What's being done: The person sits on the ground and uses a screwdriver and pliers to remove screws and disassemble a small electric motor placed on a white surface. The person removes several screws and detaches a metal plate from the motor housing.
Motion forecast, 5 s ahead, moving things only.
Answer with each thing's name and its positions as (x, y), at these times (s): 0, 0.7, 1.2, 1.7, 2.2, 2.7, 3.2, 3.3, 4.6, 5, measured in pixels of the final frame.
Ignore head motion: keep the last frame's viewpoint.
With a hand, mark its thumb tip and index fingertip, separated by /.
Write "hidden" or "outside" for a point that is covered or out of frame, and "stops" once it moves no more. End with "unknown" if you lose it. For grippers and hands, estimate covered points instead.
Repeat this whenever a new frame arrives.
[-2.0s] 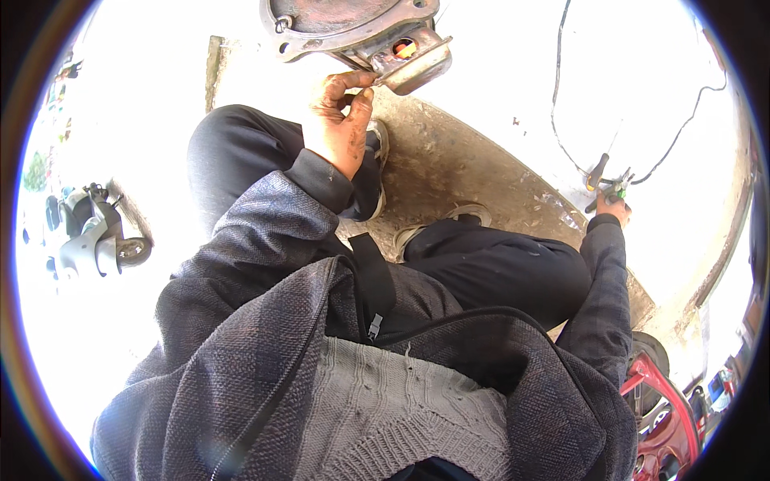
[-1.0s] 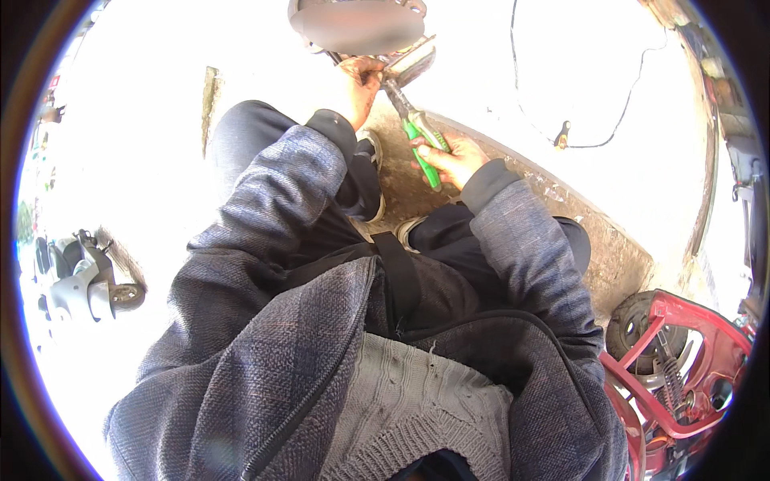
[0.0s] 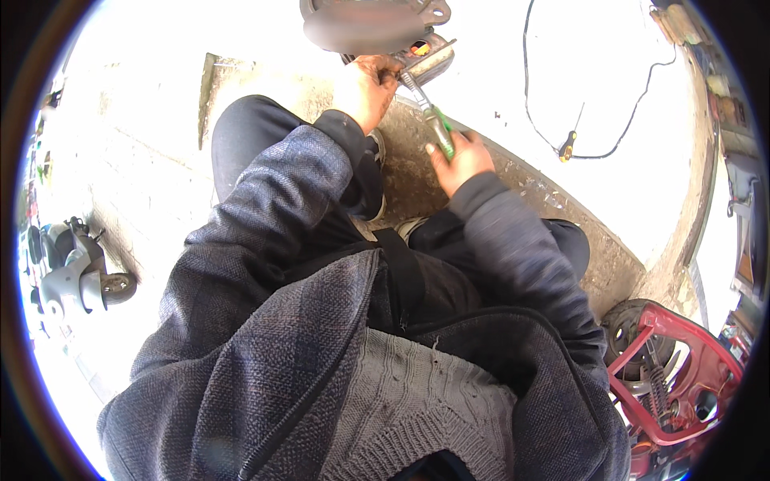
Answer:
green-handled pliers: (431, 115) (433, 112) (436, 109) (434, 114) (429, 124) (431, 112) (433, 110) (432, 109) (441, 151) (438, 149)
left hand: (388, 77)/(395, 70) (388, 77)/(396, 69) (388, 76)/(395, 69) (386, 75)/(394, 68) (384, 76)/(392, 70) (388, 79)/(394, 71) (389, 78)/(394, 70) (389, 78)/(393, 70) (411, 81)/(412, 73) (409, 80)/(411, 71)
right hand: (431, 150)/(434, 146) (437, 150)/(447, 130) (446, 147)/(452, 121) (440, 149)/(444, 134) (442, 147)/(431, 144) (439, 148)/(449, 124) (437, 146)/(441, 127) (438, 146)/(447, 122) (446, 176)/(455, 169) (445, 176)/(453, 171)

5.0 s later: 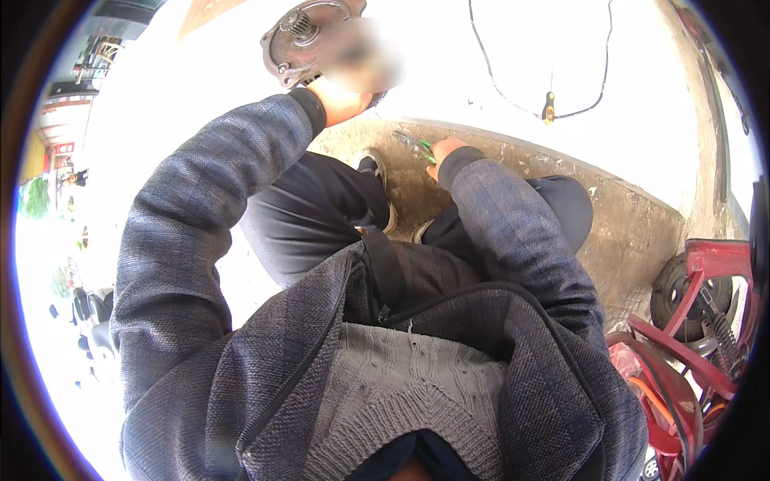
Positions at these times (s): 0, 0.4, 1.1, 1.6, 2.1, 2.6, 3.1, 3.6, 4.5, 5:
green-handled pliers: (419, 147) (418, 150) (422, 153) (426, 155) (428, 156) (426, 155) (440, 113) (413, 25) (478, 56) (520, 74)
left hand: (363, 93)/(363, 85) (361, 96)/(363, 87) (361, 96)/(369, 86) (364, 96)/(365, 87) (367, 95)/(363, 90) (363, 92)/(364, 84) (363, 92)/(362, 88) (358, 100)/(357, 92) (432, 132)/(426, 134) (456, 102)/(455, 107)
right hand: (431, 169)/(440, 163) (434, 172)/(440, 166) (436, 174)/(442, 167) (438, 175)/(446, 168) (440, 176)/(449, 169) (439, 176)/(448, 168) (442, 129)/(454, 126) (421, 54)/(430, 49) (473, 60)/(475, 67) (514, 83)/(518, 90)

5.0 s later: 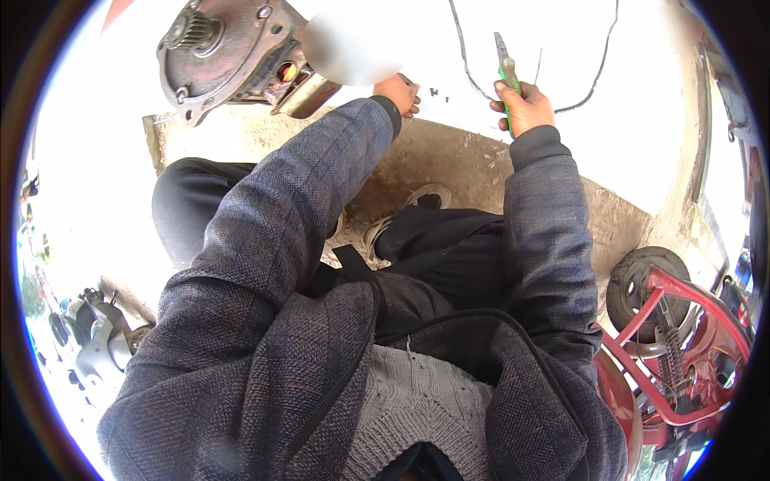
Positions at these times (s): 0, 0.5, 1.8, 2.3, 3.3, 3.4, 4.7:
green-handled pliers: (508, 72) (497, 66) (485, 59) (483, 69) (495, 82) (495, 81) (499, 14)
rectangular metal cover plate: (309, 96) (309, 96) (316, 132) (386, 111) (413, 79) (414, 78) (338, 8)
left hand: (417, 86)/(415, 91) (373, 90)/(358, 97) (288, 123)/(299, 109) (356, 108)/(367, 97) (404, 72)/(398, 65) (403, 71)/(397, 64) (294, 243)/(272, 177)
right hand: (498, 85)/(500, 89) (487, 82)/(489, 88) (468, 66)/(475, 72) (468, 76)/(472, 81) (485, 101)/(500, 98) (485, 97)/(501, 93) (421, 223)/(424, 198)

